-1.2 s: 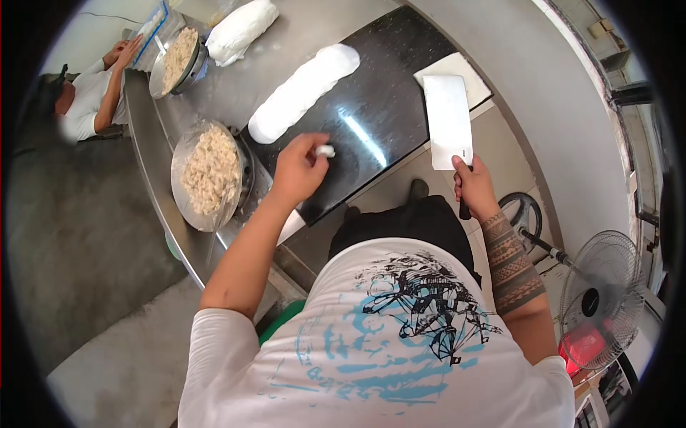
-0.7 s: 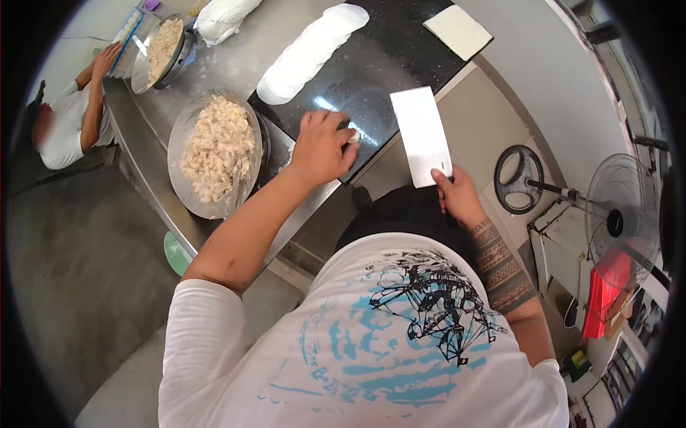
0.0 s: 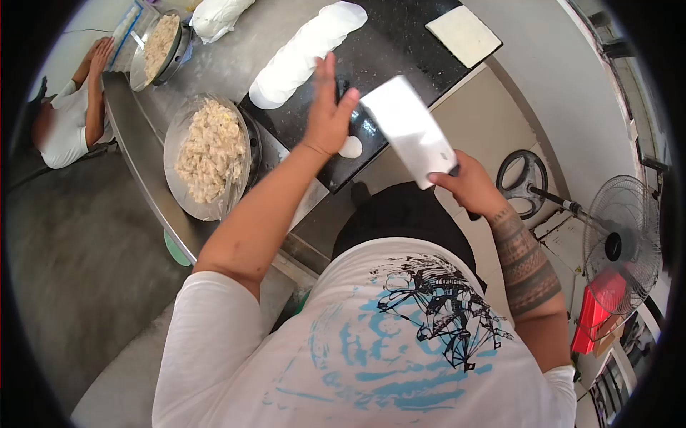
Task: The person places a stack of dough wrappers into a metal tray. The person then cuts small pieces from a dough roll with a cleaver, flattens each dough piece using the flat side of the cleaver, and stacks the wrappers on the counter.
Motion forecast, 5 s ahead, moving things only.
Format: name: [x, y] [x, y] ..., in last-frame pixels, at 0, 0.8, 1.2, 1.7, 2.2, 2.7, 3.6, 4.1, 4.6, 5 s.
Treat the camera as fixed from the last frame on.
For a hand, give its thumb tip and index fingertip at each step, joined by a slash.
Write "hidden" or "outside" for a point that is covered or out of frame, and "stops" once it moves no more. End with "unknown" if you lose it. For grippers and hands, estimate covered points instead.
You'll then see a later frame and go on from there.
steel cleaver with black handle: [411, 134] [386, 140] [397, 147] [400, 146] [412, 148] [437, 152] [398, 120] [409, 118] [409, 122] [376, 150]
left hand: [374, 107]/[348, 57] [385, 123]/[396, 82] unknown
right hand: [430, 177]/[437, 164] [403, 166]/[411, 142] [411, 174]/[422, 154] [410, 175]/[419, 157] [436, 180]/[448, 171] [449, 192]/[457, 184] [411, 152]/[424, 132] [420, 150]/[433, 133] [418, 155]/[430, 137] [394, 178]/[404, 158]

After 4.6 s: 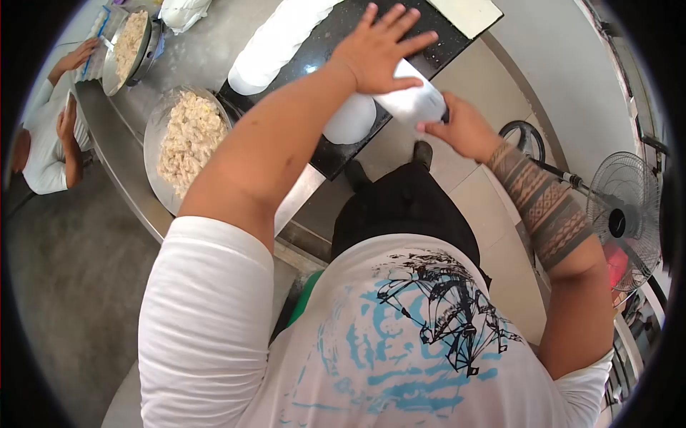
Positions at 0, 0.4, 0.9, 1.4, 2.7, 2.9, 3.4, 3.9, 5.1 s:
steel cleaver with black handle: [407, 95] [373, 127] [375, 137] [317, 132] outside outside outside outside outside
small white dough piece / round wrapper: [349, 119] [349, 119] [319, 128] [288, 141] [219, 79] hidden hidden hidden hidden
row of overlapping white dough wrappers: [277, 40] [277, 40] [277, 40] [277, 40] [277, 40] [277, 40] [277, 40] [185, 32] hidden
left hand: [417, 83]/[436, 38] [389, 105]/[405, 55] [330, 85]/[317, 94] [279, 133]/[270, 122] [209, 93]/[195, 84] [208, 105]/[191, 99] [197, 113]/[193, 114] [191, 105]/[187, 110] [150, 81]/[152, 75]
right hand: [419, 130]/[430, 110] [394, 156]/[403, 134] [412, 165]/[416, 148] [348, 153]/[357, 137] outside/[443, 4] outside outside/[407, 2] outside outside

